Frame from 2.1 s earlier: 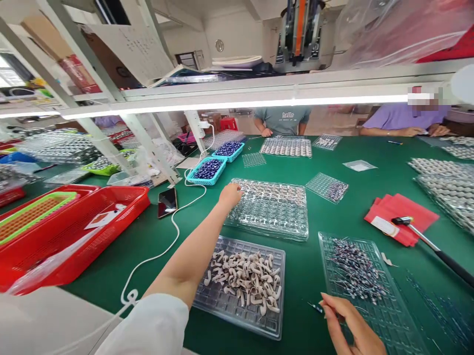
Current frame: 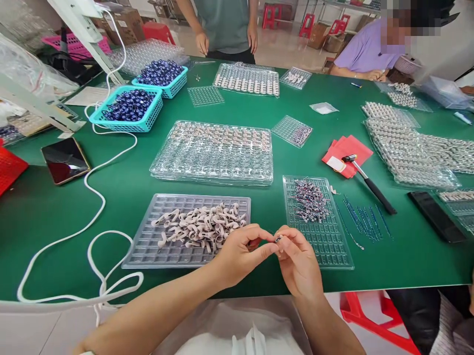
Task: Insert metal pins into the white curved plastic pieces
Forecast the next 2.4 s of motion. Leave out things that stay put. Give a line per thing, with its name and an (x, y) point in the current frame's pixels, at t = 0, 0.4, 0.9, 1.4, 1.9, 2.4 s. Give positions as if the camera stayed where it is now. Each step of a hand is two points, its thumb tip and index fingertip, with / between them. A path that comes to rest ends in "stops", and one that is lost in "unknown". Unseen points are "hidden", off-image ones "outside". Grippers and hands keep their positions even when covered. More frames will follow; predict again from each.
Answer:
small metal pin with thin wires: (278, 239) (273, 255) (270, 245) (271, 251) (276, 249) (250, 273)
left hand: (277, 246)/(277, 248) (272, 260)/(266, 265) (268, 243)/(267, 254) (269, 246)/(263, 255) (267, 246)/(262, 254) (257, 234)/(261, 229)
right hand: (282, 238)/(281, 238) (282, 259)/(272, 252) (276, 251)/(272, 248) (277, 251)/(274, 254) (284, 249)/(282, 255) (263, 271)/(256, 272)

